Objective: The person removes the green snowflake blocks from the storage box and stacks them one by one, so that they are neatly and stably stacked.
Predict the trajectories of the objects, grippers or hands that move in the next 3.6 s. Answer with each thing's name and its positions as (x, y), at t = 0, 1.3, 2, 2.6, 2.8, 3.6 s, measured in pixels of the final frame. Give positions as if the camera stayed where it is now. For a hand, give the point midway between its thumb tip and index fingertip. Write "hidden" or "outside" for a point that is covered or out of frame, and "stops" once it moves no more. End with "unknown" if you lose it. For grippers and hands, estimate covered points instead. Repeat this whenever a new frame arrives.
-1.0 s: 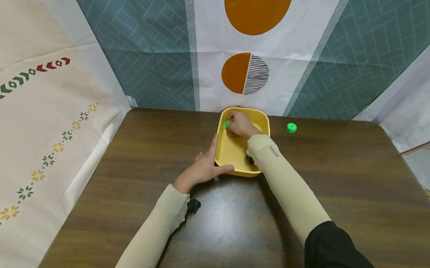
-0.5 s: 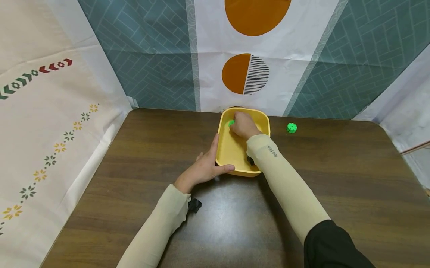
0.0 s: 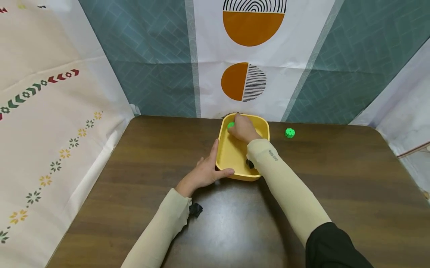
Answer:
green snowflake block: (231, 125) (292, 114) (292, 128) (291, 131) stops
right hand: (231, 126) (292, 116) (294, 129) (292, 132) stops

